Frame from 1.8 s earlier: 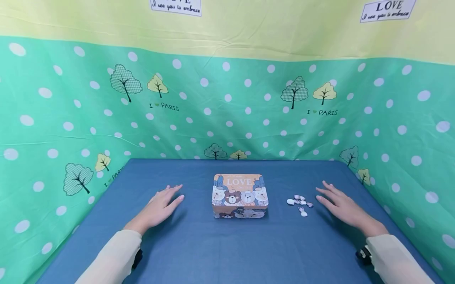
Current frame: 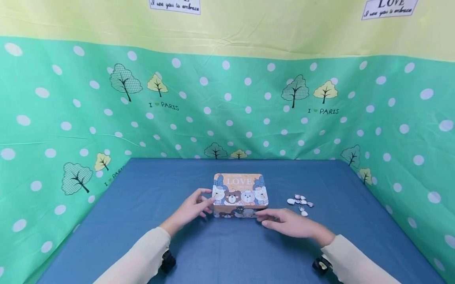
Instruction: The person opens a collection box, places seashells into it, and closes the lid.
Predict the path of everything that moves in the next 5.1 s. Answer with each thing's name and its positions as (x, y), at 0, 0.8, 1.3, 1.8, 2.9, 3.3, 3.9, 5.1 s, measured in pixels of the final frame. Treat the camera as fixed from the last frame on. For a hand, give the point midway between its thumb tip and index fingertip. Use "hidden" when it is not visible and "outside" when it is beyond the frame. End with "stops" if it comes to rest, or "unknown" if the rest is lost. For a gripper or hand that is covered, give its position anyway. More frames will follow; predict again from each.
left hand: (211, 196) (210, 196) (210, 196) (210, 194) (210, 188) (211, 183) (211, 180) (209, 164)
right hand: (257, 220) (243, 221) (236, 221) (237, 219) (237, 209) (249, 199) (271, 183) (264, 167)

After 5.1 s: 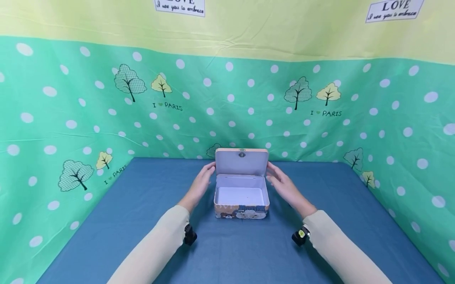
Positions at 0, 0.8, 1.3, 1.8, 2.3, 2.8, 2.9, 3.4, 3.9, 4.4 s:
small white seashell: (292, 202) (292, 202) (292, 202) (292, 202) (292, 202) (292, 202) (292, 202) (292, 202) (292, 203) (287, 192)
left hand: (212, 165) (214, 165) (215, 167) (220, 178) (218, 190) unknown
right hand: (266, 168) (262, 168) (261, 170) (261, 173) (263, 177) (277, 188) (279, 190) (286, 203) (287, 205) (282, 195)

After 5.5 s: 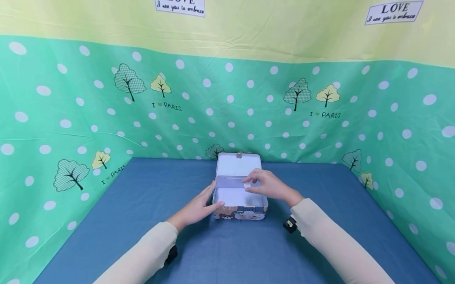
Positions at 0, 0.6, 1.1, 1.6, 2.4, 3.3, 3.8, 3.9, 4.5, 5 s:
small white seashell: (247, 185) (233, 187) (223, 195) stops
small white and gray seashell: hidden hidden hidden hidden hidden (298, 199) (298, 199) (298, 199) (297, 198) (293, 190)
right hand: (241, 187) (228, 189) (225, 188) (233, 187) (265, 189) (294, 200) (294, 201) (294, 201) (294, 200) (290, 192)

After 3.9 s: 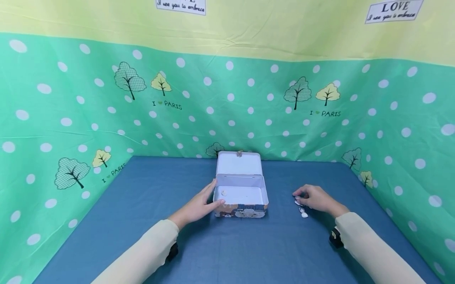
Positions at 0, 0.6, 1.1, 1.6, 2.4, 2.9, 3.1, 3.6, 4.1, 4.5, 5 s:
small white and gray seashell: (298, 197) (297, 196) (293, 188) (284, 181) (252, 179) (239, 182) (237, 184) (245, 199) stops
right hand: (294, 199) (294, 198) (290, 190) (281, 184) (249, 182) (235, 185) (233, 186) (235, 186) (248, 186) (263, 189) (281, 195)

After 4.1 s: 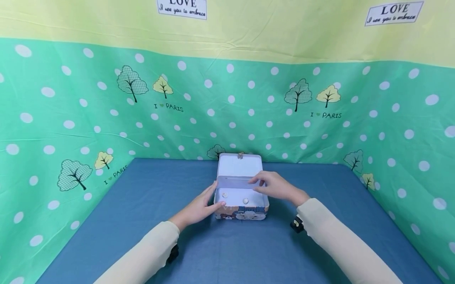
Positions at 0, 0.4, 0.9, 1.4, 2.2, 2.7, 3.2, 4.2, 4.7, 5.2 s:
small purple and white seashell: (298, 204) (298, 204) (298, 204) (298, 204) (299, 203) (298, 200) (293, 194) (258, 183) (244, 185) (241, 190)
right hand: (249, 188) (264, 190) (282, 197) (293, 204) (296, 206) (295, 202) (290, 195) (254, 186) (241, 188) (236, 190)

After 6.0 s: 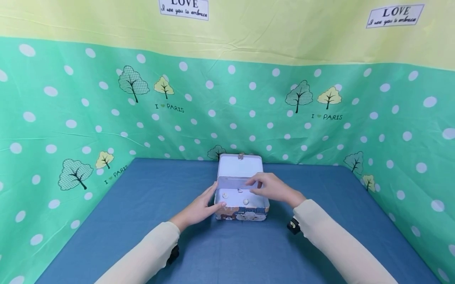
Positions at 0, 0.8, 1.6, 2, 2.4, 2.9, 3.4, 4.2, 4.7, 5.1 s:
small pale purple seashell: hidden hidden (304, 202) (304, 201) (304, 201) (304, 200) (300, 195) (281, 188) (260, 183) (248, 184)
right hand: (246, 190) (272, 192) (294, 198) (301, 203) (300, 204) (300, 202) (297, 196) (278, 189) (257, 185) (245, 186)

